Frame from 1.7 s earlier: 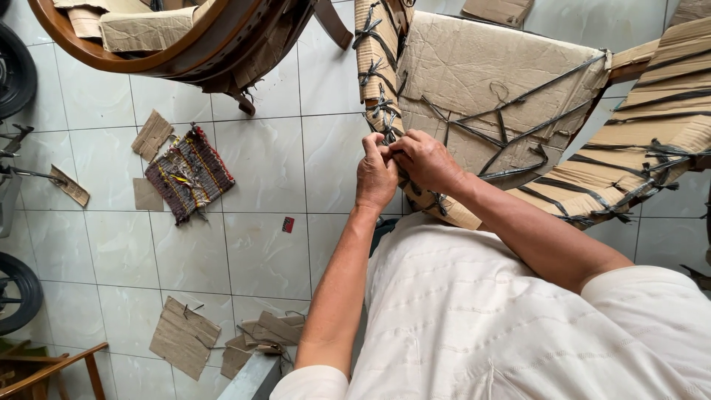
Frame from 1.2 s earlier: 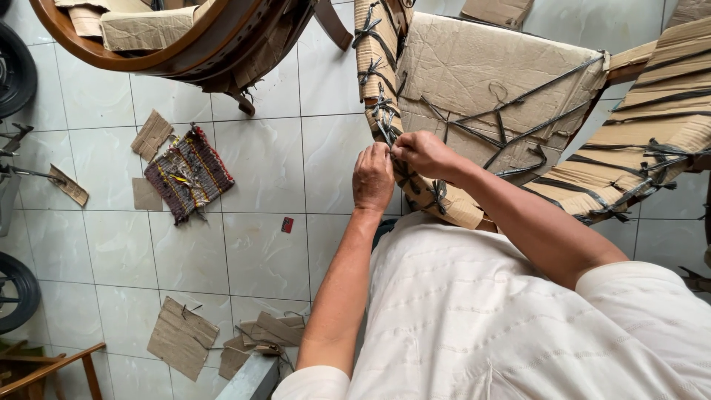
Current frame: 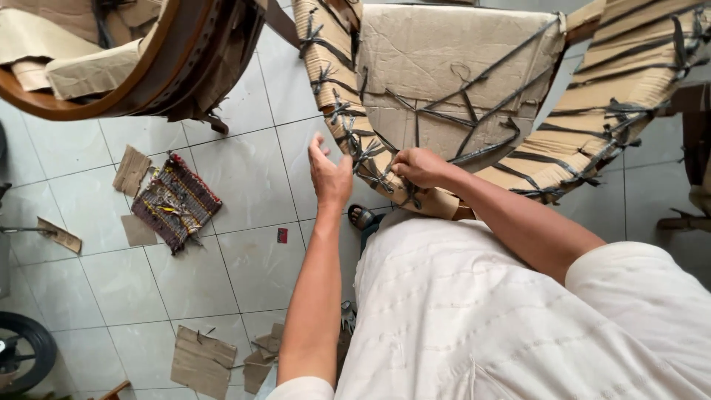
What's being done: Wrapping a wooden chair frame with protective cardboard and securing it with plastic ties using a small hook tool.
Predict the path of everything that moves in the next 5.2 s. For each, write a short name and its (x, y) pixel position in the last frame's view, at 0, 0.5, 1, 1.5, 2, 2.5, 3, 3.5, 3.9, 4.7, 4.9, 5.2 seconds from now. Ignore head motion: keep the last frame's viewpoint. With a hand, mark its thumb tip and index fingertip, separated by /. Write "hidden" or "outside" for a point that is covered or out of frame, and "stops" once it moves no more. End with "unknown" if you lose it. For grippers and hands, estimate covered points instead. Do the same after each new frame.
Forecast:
black plastic tie: (485, 149) (485, 149) (459, 148) (426, 125) (276, 182) (213, 281) (204, 292) (227, 252) (182, 80) (442, 89) (439, 106) (372, 2)
left hand: (348, 160)/(321, 137) (352, 135)/(318, 118) (347, 134)/(313, 118) (347, 125)/(312, 110) (306, 173)/(315, 177) (148, 239)/(175, 233) (109, 247)/(140, 243) (199, 160)/(223, 169) (240, 113)/(248, 138) (268, 74)/(271, 94) (265, 76)/(271, 92) (292, 68)/(281, 85)
right hand: (394, 168)/(395, 172) (454, 139)/(450, 136) (435, 167)/(435, 166) (429, 133)/(431, 142) (316, 217)/(309, 214) (343, 219)/(342, 218) (391, 239)/(397, 251) (257, 214)/(260, 190) (251, 113)/(249, 121) unknown

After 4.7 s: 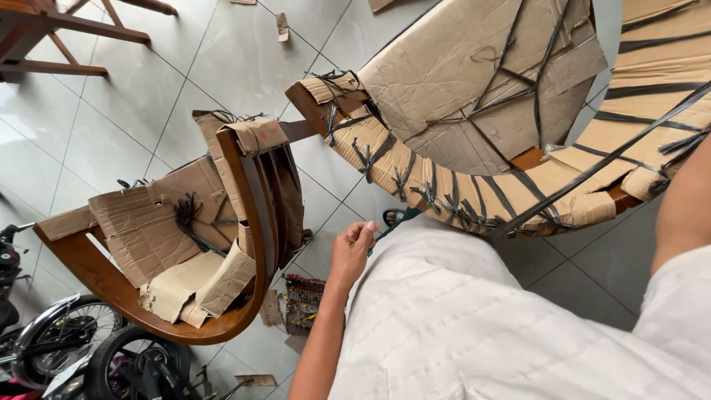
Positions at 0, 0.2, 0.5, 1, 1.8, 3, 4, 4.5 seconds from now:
black plastic tie: (583, 178) (564, 174) (405, 107) (379, 132) (340, 154) (333, 150) (357, 151) (344, 148)
left hand: (372, 226)/(379, 233) (359, 219)/(368, 223) (360, 184)/(362, 203) (375, 151)/(378, 151) (317, 196)/(322, 205) (313, 157)/(328, 153) (367, 148)/(373, 154) (338, 141)/(348, 151)

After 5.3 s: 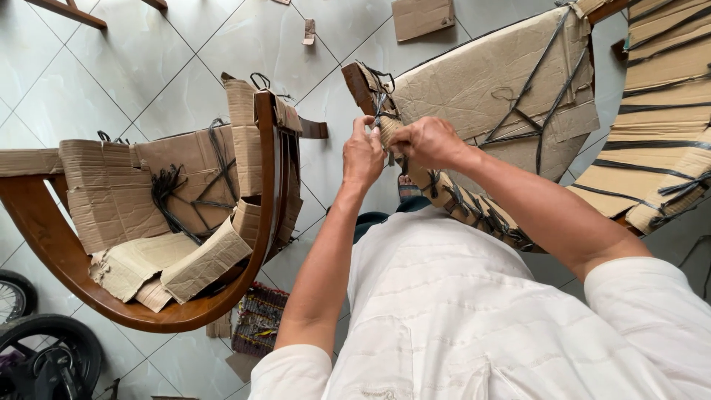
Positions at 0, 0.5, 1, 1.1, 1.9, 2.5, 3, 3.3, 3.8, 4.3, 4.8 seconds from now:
black plastic tie: (390, 150) (395, 142) (406, 136) (410, 135) (396, 134) (388, 130) (386, 123) (397, 122) (398, 140) stops
left hand: (375, 132)/(374, 124) (392, 145)/(386, 155) (387, 147)/(386, 155) (390, 136)/(396, 144) (399, 140)/(402, 138) (386, 131)/(382, 123) (389, 141)/(381, 117) (388, 143)/(386, 117) (391, 144)/(392, 140) (392, 148)/(389, 146) (378, 150)/(378, 149)
right hand: (394, 146)/(390, 147) (395, 138)/(390, 138) (440, 129)/(443, 133) (446, 129)/(447, 135) (402, 126)/(395, 126) (393, 136)/(397, 134) (395, 132)/(392, 131) (396, 136)/(397, 135) (398, 139)/(397, 145) (396, 139)/(395, 142) (407, 125)/(407, 116)

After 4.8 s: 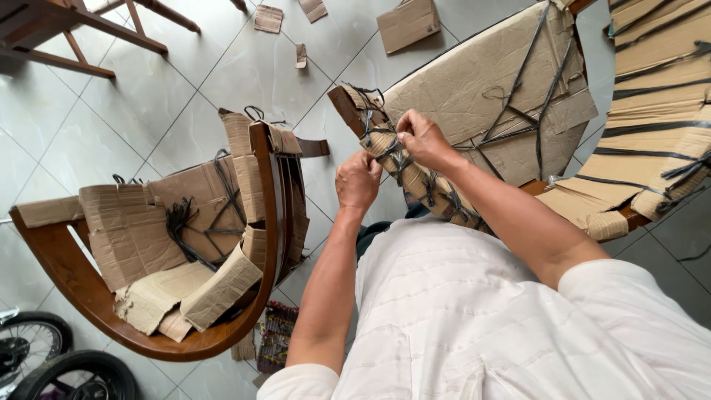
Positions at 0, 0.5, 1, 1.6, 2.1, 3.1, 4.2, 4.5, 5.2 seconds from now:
large brown folded cardboard sheet: (248, 176) (248, 176) (248, 176) (248, 176) (245, 171) (268, 155) (288, 185) (289, 182) (299, 186)
pale creased cardboard sheet: (204, 290) (204, 290) (204, 290) (204, 290) (219, 291) (213, 284) (209, 339) (224, 325) (224, 312)
left hand: (372, 162)/(372, 160) (342, 275)/(339, 276) (274, 325)/(265, 331) (241, 310)/(235, 308) (214, 300)/(201, 318) (214, 293)/(228, 296) (216, 363)/(223, 372) (234, 341)/(245, 355) (252, 310)/(244, 305)
right hand: (398, 134)/(397, 126) (443, 173)/(440, 166) (386, 146)/(382, 134) (264, 261)/(261, 244) (232, 193)/(235, 164) (220, 120)/(224, 86) (230, 145)/(223, 129) (247, 144)/(247, 135) (265, 165)/(250, 137)

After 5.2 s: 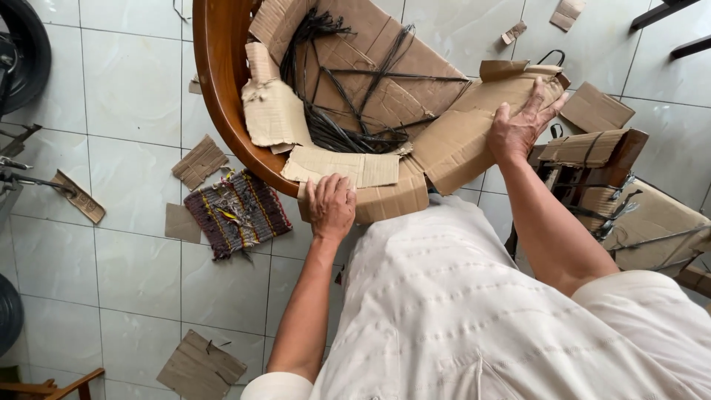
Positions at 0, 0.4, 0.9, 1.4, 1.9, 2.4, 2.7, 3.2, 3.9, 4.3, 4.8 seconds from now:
large brown folded cardboard sheet: (467, 139) (405, 128) stops
pale creased cardboard sheet: (322, 164) (325, 168) (305, 174) (279, 182) (266, 185) (283, 179) (280, 165) (267, 179) (270, 160) (260, 151) (273, 138)
left hand: (351, 191)/(346, 179) (352, 188)/(346, 180) (345, 201)/(331, 184) (288, 201)/(271, 190) (284, 246)/(279, 243) (294, 225)/(288, 222) (292, 241)/(287, 233) (235, 291)/(234, 284) (225, 251)/(225, 246) (147, 192)/(153, 189) (126, 100)/(133, 96)
right hand: (504, 105)/(539, 75) (389, 183)/(382, 152) (360, 191)/(367, 181) (320, 217)/(337, 216) (286, 222)/(299, 213) (302, 212)/(291, 169) (293, 200)/(285, 169) (270, 198)/(278, 177) (272, 190)/(280, 164) (245, 156)/(263, 138) (233, 133)/(260, 129)

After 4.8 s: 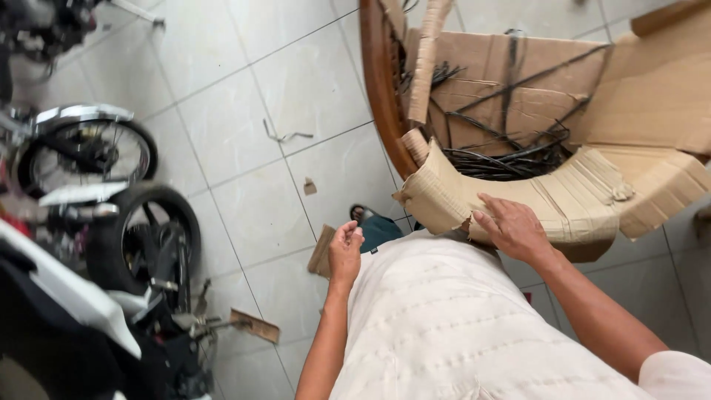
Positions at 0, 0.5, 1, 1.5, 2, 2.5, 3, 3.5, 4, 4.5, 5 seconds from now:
pale creased cardboard sheet: (511, 200) (530, 195) (530, 206) (530, 206) (529, 194) (517, 202) (526, 200) stops
curled corrugated cardboard strip: (427, 56) (427, 56) (430, 47) (428, 39) (400, 20) (375, 27) (375, 25) (373, 17) (377, 37) (378, 37) (382, 41)
small curled brown cardboard piece: (416, 144) (416, 144) (416, 144) (416, 144) (416, 144) (416, 144) (410, 129) (396, 132) (401, 146) (404, 146) (406, 146)
left hand: (358, 230)/(355, 224) (344, 125)/(347, 114) (429, 84)/(407, 61) (430, 88)/(420, 81) (404, 85)/(402, 85) (380, 78)/(372, 92) (381, 75)/(376, 85) (377, 63)/(371, 74) (378, 78)/(367, 93) (384, 78)/(365, 81) (349, 69)/(350, 85)
right hand: (473, 214)/(478, 198) (470, 203)/(487, 192) (491, 254)/(503, 243) (508, 283)/(518, 272) (454, 196)/(469, 177) (431, 194)/(451, 176) (414, 130)/(409, 114) (383, 129)/(382, 126) (387, 138)/(408, 124) (370, 138)/(406, 114) (402, 145)/(433, 129)

